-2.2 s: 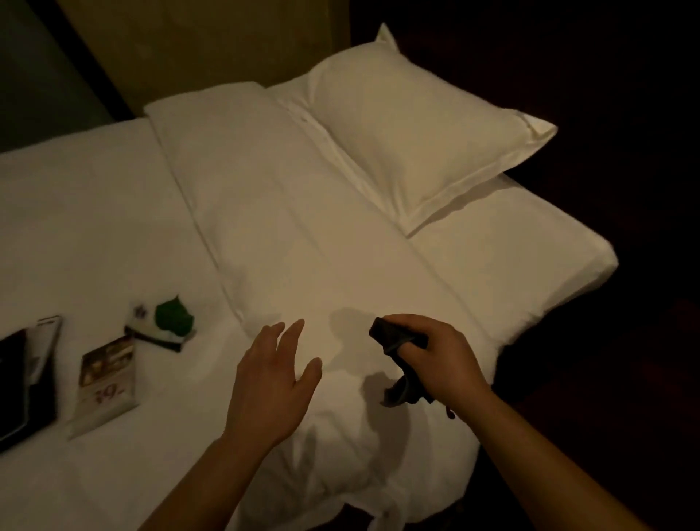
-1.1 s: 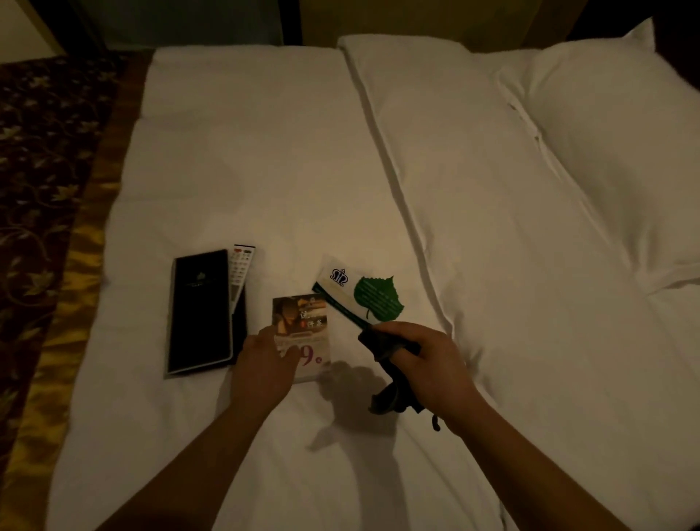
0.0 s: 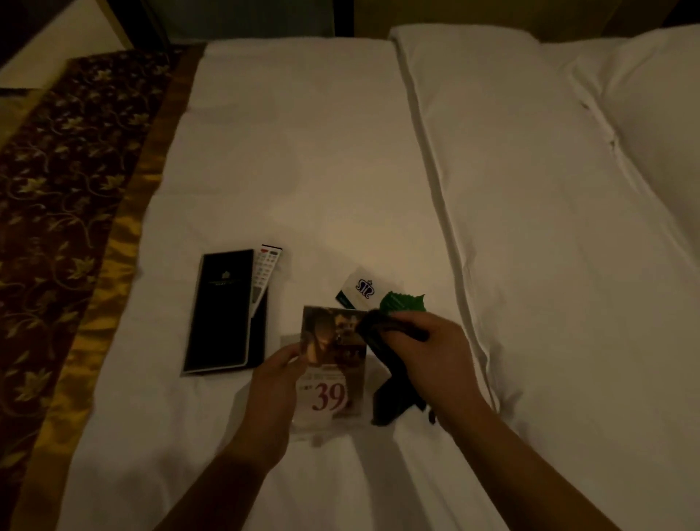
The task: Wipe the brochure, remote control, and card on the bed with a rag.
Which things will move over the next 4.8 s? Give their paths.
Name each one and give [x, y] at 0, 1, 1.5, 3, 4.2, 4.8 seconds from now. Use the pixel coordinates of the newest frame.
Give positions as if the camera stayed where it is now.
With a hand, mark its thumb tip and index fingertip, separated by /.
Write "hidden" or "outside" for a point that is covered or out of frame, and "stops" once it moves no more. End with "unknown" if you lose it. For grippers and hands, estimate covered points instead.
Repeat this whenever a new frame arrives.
dark rag: [390, 367] [324, 407] [357, 420] [338, 384] [356, 376] [373, 409]
brochure in acrylic stand marked 39: [331, 370] [316, 363] [320, 362] [300, 411] [306, 395] [313, 332]
left hand: [315, 352]/[324, 347] [297, 341]/[316, 342] [287, 340]/[309, 332] [290, 358]/[342, 370] [295, 347]/[338, 370] [324, 327]/[261, 286]
right hand: [381, 328]/[375, 315] [324, 422]/[316, 389] [334, 427]/[331, 401] [342, 350]/[335, 329] [359, 347]/[354, 330] [367, 377]/[361, 363]

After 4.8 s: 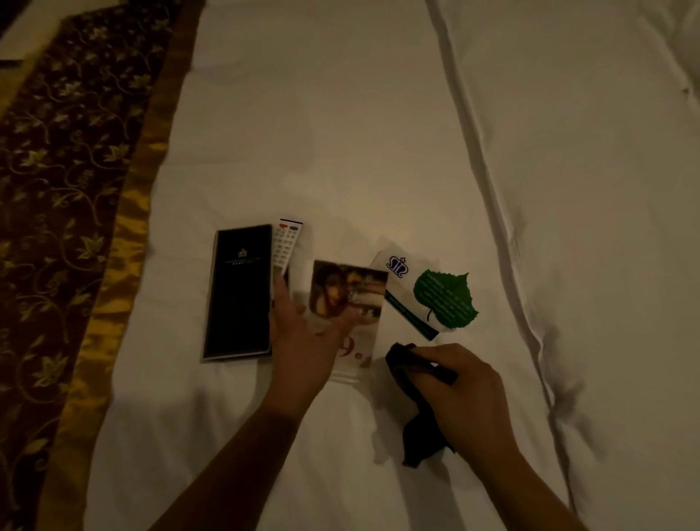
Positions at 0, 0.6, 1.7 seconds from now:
dark rag: [418, 405] [398, 407] [256, 384]
brochure in acrylic stand marked 39: [346, 317] [329, 306] [329, 306]
black leather holder with remote control: [245, 291] [250, 292] [256, 340]
left hand: [356, 312]/[283, 266] [248, 293]/[232, 306] [202, 334]/[252, 328]
right hand: [407, 368]/[403, 353] [386, 374]/[378, 361] [248, 395]/[237, 366]

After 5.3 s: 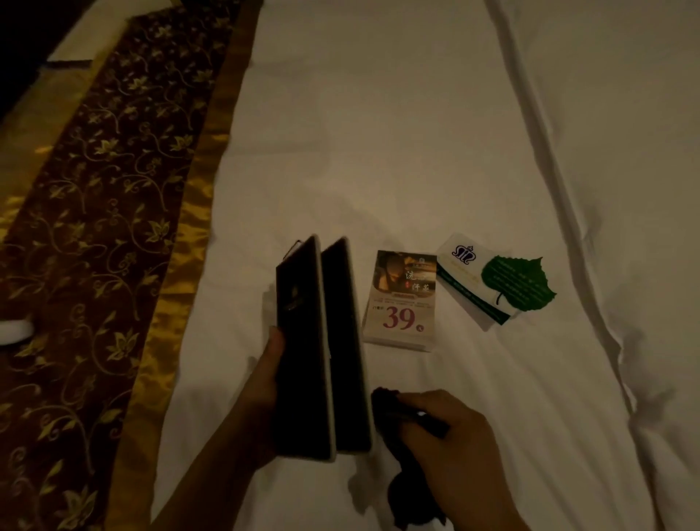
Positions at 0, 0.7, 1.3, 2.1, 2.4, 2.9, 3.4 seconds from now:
dark rag: hidden [413, 461] [475, 401] [557, 367] [569, 345] [515, 299] [476, 305]
brochure in acrylic stand marked 39: [401, 300] [401, 300] [421, 289] [465, 257] stops
black leather holder with remote control: hidden [283, 336] [291, 323] stops
white card with green leaf: [495, 280] [495, 280] [495, 280] [508, 286] [519, 272] [480, 296] [464, 317]

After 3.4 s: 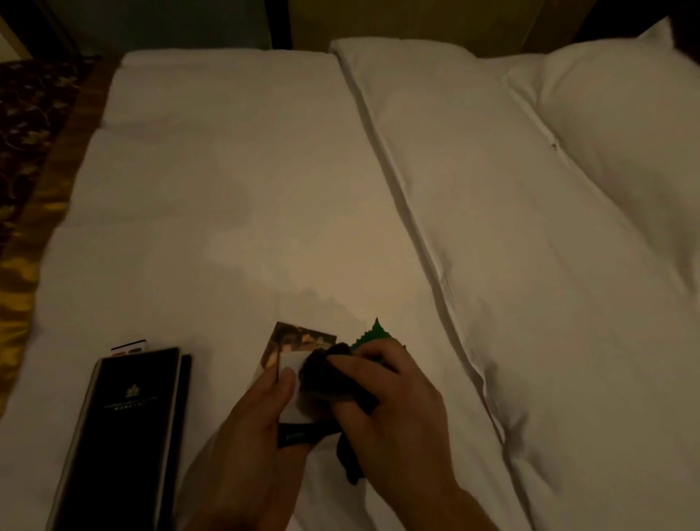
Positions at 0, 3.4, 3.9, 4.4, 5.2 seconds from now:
dark rag: [328, 378] hidden hidden hidden [588, 511]
white card with green leaf: [317, 394] hidden hidden hidden [419, 380]

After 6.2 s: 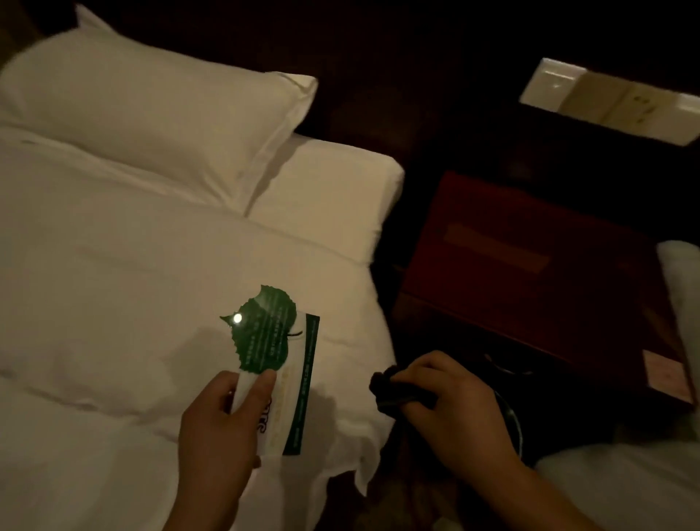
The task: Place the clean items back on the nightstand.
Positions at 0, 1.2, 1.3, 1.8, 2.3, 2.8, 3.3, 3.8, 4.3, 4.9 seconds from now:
dark rag: [394, 394] [641, 325] [636, 324] [650, 339] stops
white card with green leaf: [273, 367] [524, 260] [522, 252] [520, 251] [534, 253] stops
left hand: [269, 371]/[269, 389] [549, 246]/[548, 252] [544, 239]/[546, 243] [533, 239]/[528, 236] [538, 247]/[533, 237] [530, 241]/[521, 225] [532, 250]/[504, 227] [429, 276]/[395, 254] [281, 349]/[243, 326] outside
right hand: [394, 400]/[386, 383] [658, 335]/[656, 319] [653, 333]/[651, 318] [594, 241]/[607, 228] [560, 252]/[575, 236] [578, 247]/[588, 230] [580, 250]/[582, 226] [466, 272]/[461, 241] [300, 331]/[294, 293] [35, 518]/[21, 460]

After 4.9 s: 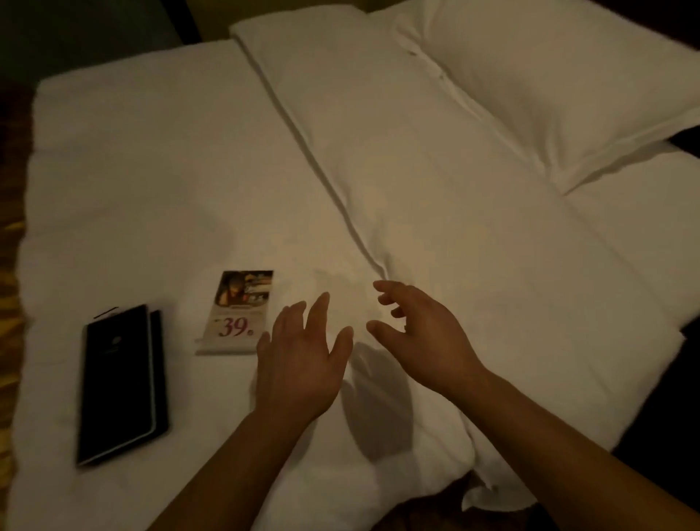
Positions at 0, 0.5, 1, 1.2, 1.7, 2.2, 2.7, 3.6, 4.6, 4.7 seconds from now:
brochure in acrylic stand marked 39: [238, 312] [238, 312] [235, 313] [225, 317] [310, 291] [660, 346] outside outside outside outside
black leather holder with remote control: [121, 384] [121, 384] [138, 385] [139, 385] [208, 375] [495, 405] outside outside outside outside
left hand: [345, 326]/[322, 290] [186, 345]/[166, 329] [150, 367]/[82, 363] [154, 366]/[96, 362] [218, 355]/[184, 335] [520, 373]/[490, 362] outside outside outside outside
right hand: [367, 321]/[373, 278] [250, 317]/[263, 293] [247, 316]/[258, 317] [239, 315]/[237, 323] [329, 300]/[319, 304] outside/[691, 371] outside outside outside outside

